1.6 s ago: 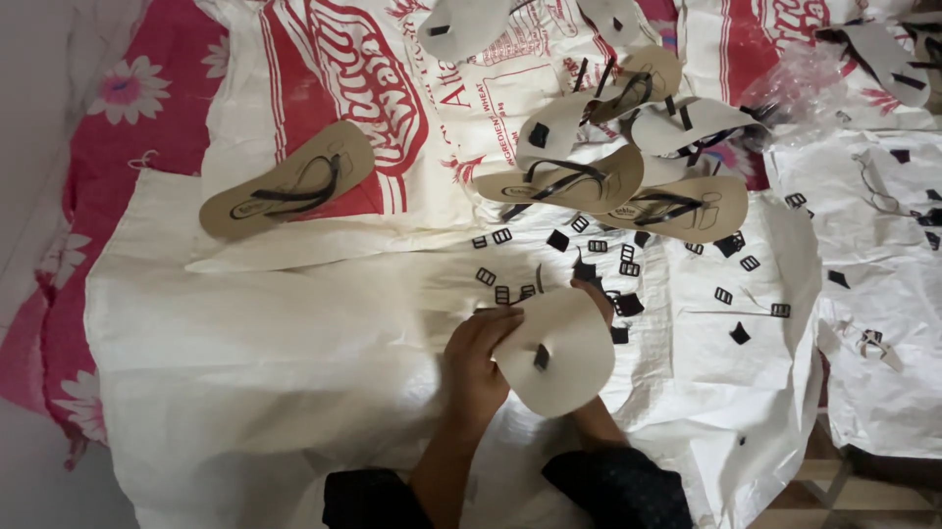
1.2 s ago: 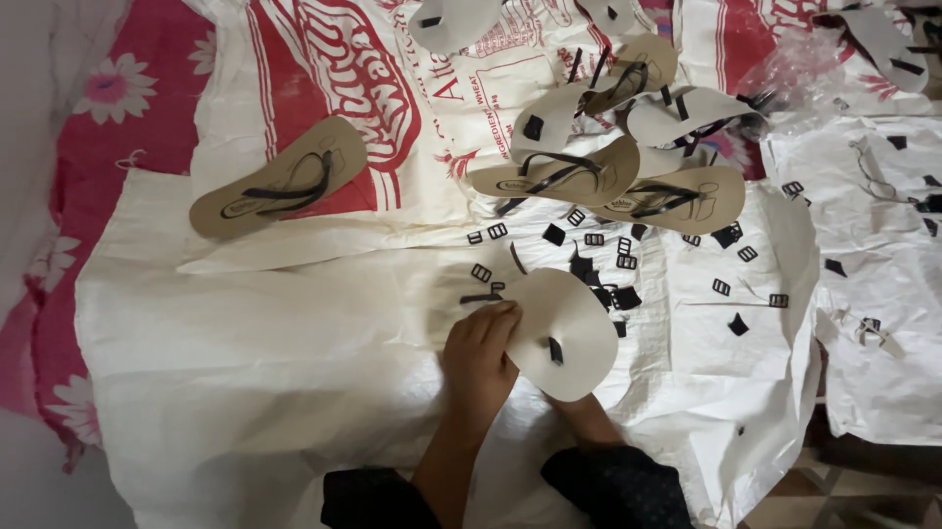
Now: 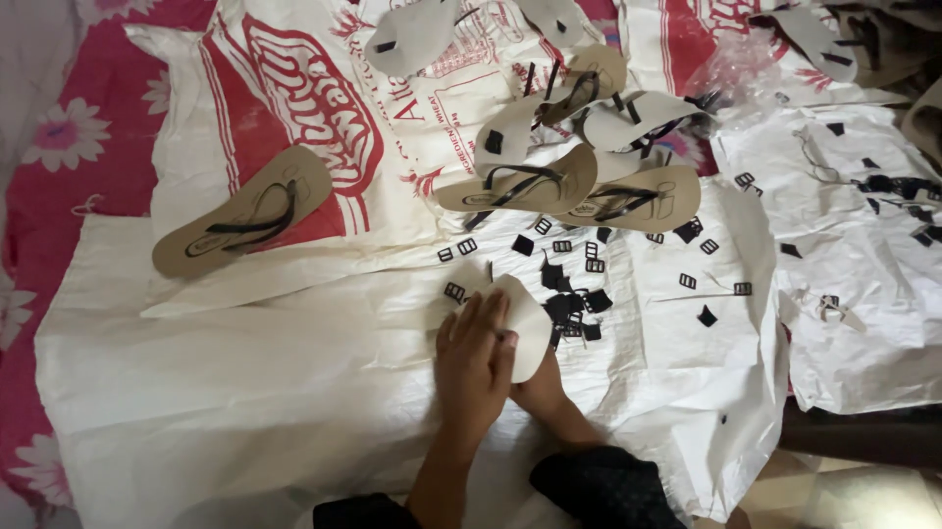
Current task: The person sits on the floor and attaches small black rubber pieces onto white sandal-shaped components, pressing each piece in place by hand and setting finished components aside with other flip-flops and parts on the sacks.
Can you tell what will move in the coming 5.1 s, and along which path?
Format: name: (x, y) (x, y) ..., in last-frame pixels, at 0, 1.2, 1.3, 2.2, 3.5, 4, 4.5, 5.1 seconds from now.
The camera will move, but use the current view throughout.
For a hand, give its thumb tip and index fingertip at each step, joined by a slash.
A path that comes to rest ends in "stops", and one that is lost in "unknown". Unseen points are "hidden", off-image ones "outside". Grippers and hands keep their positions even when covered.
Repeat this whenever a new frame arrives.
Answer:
white and tan sandal sole with black straps: (518, 326) (507, 328) (498, 330) (512, 331) stops
left hand: (510, 336)/(503, 296) (490, 326)/(487, 307) (482, 326)/(482, 303) (504, 330)/(508, 315) (504, 340)/(507, 321) (511, 340)/(513, 316) (512, 342)/(510, 318) (511, 349)/(505, 324)
right hand: (492, 362)/(495, 337) (503, 353)/(497, 341) (501, 351)/(495, 340) (505, 360)/(500, 347) (604, 312)/(607, 294) (600, 308)/(601, 293) (594, 306)/(590, 289) (531, 259)/(528, 242)

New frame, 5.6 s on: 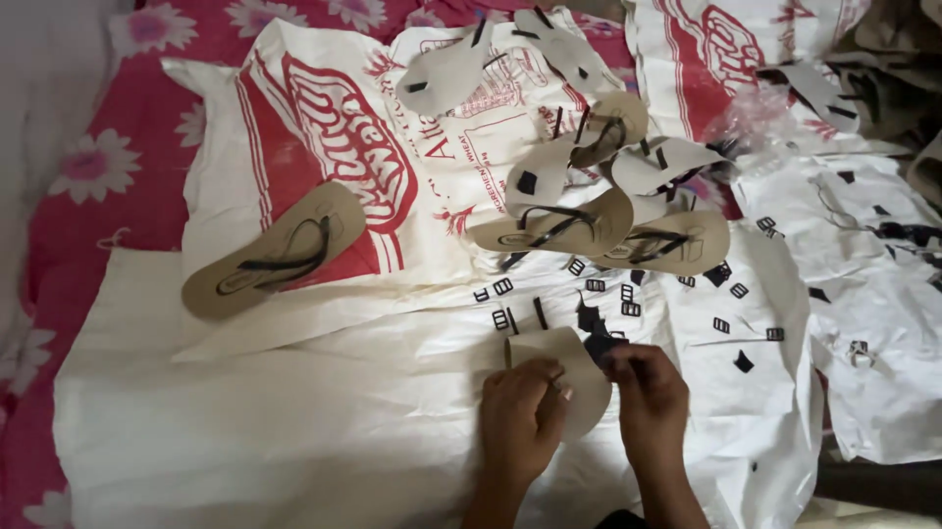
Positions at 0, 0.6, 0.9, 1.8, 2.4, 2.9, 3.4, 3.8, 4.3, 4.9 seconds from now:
white and tan sandal sole with black straps: (564, 375) (546, 352) (544, 349) (531, 324) (526, 332) (542, 323) (557, 320) (545, 335) (552, 344) (559, 343)
small black rubber piece: (602, 350) (563, 379) (563, 384) (544, 369) (553, 372) (525, 351) (534, 350) (539, 374) (633, 332) hidden
left hand: (567, 393)/(559, 373) (560, 412)/(563, 381) (566, 405)/(560, 379) (540, 381)/(536, 370) (527, 377)/(520, 365) (512, 352)/(510, 344) (532, 360)/(534, 343) (531, 383)/(534, 367) (542, 409)/(550, 382) (559, 400)/(569, 384)
right hand: (619, 362)/(614, 355) (576, 378)/(575, 372) (569, 382)/(574, 377) (557, 367)/(554, 368) (560, 379)/(559, 372) (543, 393)/(547, 366) (555, 383)/(556, 356) (539, 394)/(543, 357) (617, 343)/(628, 329) (596, 338)/(603, 323)

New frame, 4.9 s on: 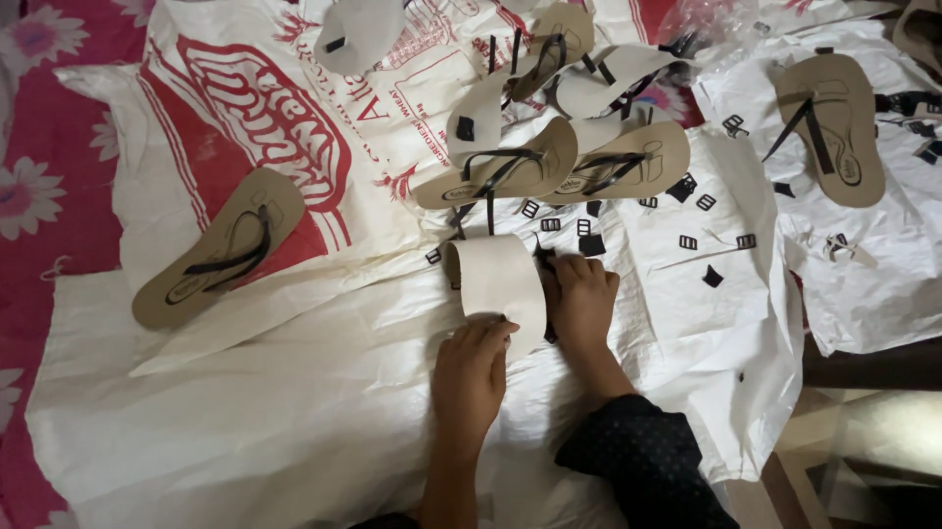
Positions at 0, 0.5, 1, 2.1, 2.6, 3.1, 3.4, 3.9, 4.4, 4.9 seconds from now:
white and tan sandal sole with black straps: (499, 288) (499, 288) (497, 279) (501, 273) (500, 266) (499, 273) (505, 274) (531, 282) (531, 288) (537, 282)
small black rubber piece: hidden (539, 280) (493, 330) (483, 337) (481, 327) (486, 324) (499, 322) (499, 330) (493, 330) (490, 329)
left hand: (505, 344)/(513, 327) (515, 349)/(512, 320) (487, 326)/(491, 330) (494, 334)/(489, 339) (487, 324)/(486, 325) (484, 327)/(483, 315) (488, 332)/(491, 316) (491, 341)/(485, 320) (489, 351)/(488, 328) (483, 333)/(486, 315)
right hand: (548, 275)/(554, 259) (558, 284)/(556, 284) (508, 331)/(506, 330) (507, 339)/(502, 319) (502, 337)/(496, 316) (499, 338)/(494, 308) (506, 333)/(490, 310) (492, 325)/(493, 316) (489, 343)/(489, 303) (495, 331)/(499, 306)

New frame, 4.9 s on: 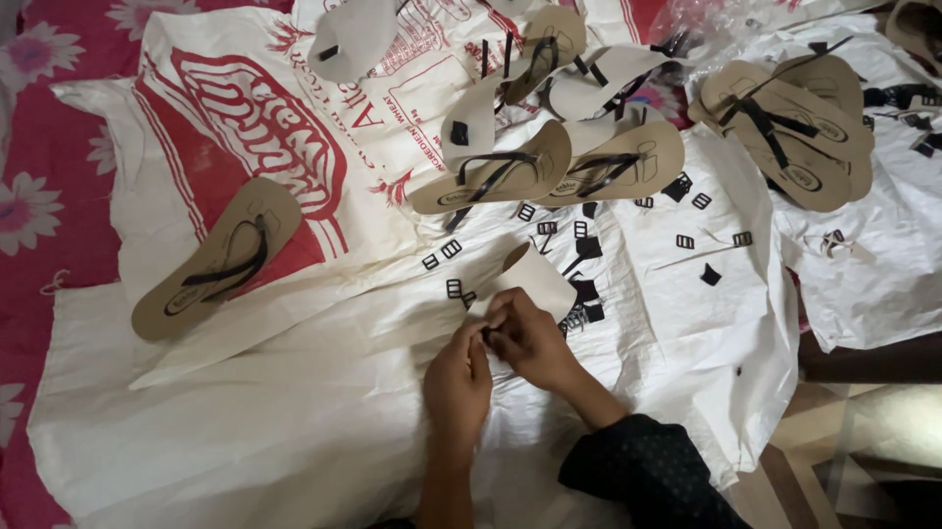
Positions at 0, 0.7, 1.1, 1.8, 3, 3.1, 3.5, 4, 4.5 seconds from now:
left hand: (478, 340)/(481, 321) (481, 348)/(483, 331) (482, 341)/(482, 332) (484, 339)/(478, 328) (487, 349)/(484, 344) (489, 343)/(485, 333) stops
right hand: (491, 337)/(494, 311) (493, 341)/(498, 321) (500, 342)/(498, 324) (488, 344)/(495, 330) (483, 343)/(490, 333) (486, 341)/(492, 331) (491, 341)/(488, 328) (495, 345)/(486, 332) (501, 343)/(495, 328)

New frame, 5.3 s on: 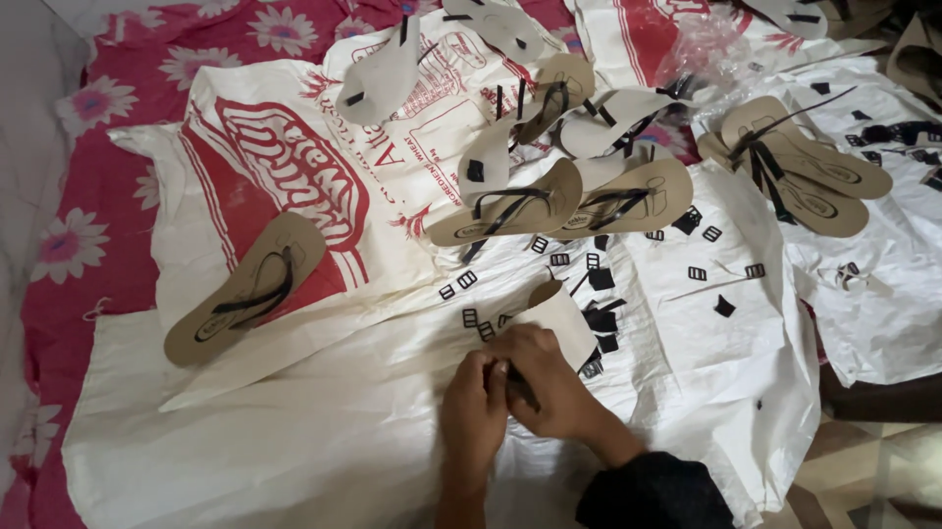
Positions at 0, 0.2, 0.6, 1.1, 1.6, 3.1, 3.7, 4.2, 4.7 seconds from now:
white and tan sandal sole with black straps: (555, 326) (552, 324) (551, 323) (548, 318) (543, 310) (525, 308) (519, 311) (525, 296) (534, 302)
small black rubber piece: (511, 375) hidden hidden hidden hidden hidden hidden (505, 345) (514, 349)
left hand: (501, 363)/(493, 362) (501, 366)/(493, 365) (500, 362)/(492, 362) (504, 368)/(495, 365) (508, 366)/(500, 370) (508, 379)/(502, 378) (475, 343)/(474, 314) (486, 352)/(482, 330) (497, 356)/(498, 341)
right hand: (514, 384)/(493, 348) (506, 383)/(487, 357) (505, 383)/(493, 350) (504, 376)/(493, 352) (513, 370)/(514, 361) (511, 366)/(497, 353) (511, 351)/(506, 340) (502, 357)/(495, 337) (512, 357)/(503, 340)

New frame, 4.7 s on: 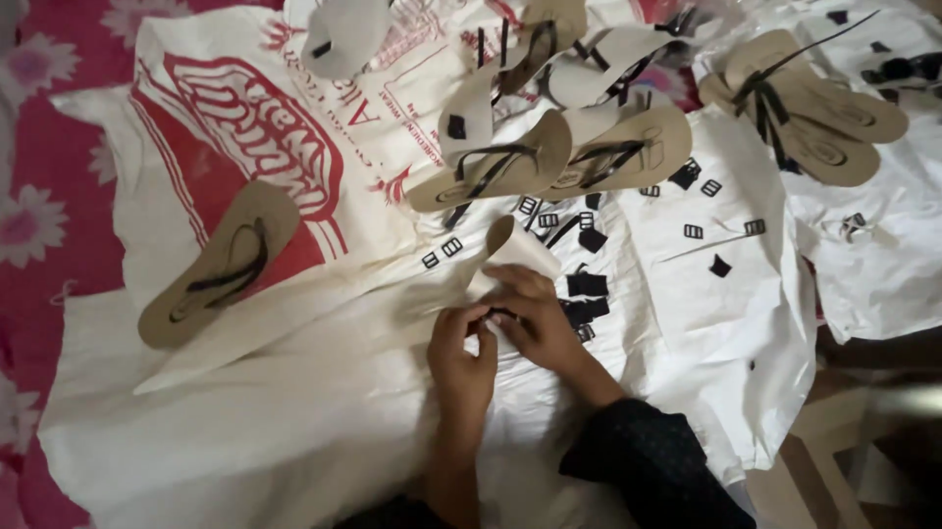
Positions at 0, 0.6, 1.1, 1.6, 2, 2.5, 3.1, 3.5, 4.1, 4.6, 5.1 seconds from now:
white and tan sandal sole with black straps: (515, 264) (517, 262) (513, 263) (501, 269) (492, 267) (491, 268) (499, 272) (496, 269) (499, 271) (499, 265) (503, 261)
small black rubber piece: (496, 314) (496, 312) (499, 313) (505, 315) (503, 314) (501, 313) (492, 309) (496, 300) (498, 304) (499, 297) (506, 291)
left hand: (478, 322)/(478, 307) (490, 319)/(484, 308) (486, 319)/(483, 309) (490, 321)/(487, 323) (499, 317)/(491, 323) (509, 321)/(500, 323) (492, 319)/(490, 326) (504, 319)/(500, 319) (500, 322)/(476, 294) (491, 316)/(482, 292) (477, 314)/(478, 305)
right hand: (495, 321)/(484, 305) (499, 321)/(488, 305) (502, 326)/(485, 302) (497, 326)/(484, 310) (506, 319)/(487, 310) (507, 318)/(493, 308) (499, 334)/(488, 305) (497, 335)/(492, 319) (499, 343)/(491, 320) (507, 336)/(487, 311) (521, 325)/(505, 304)

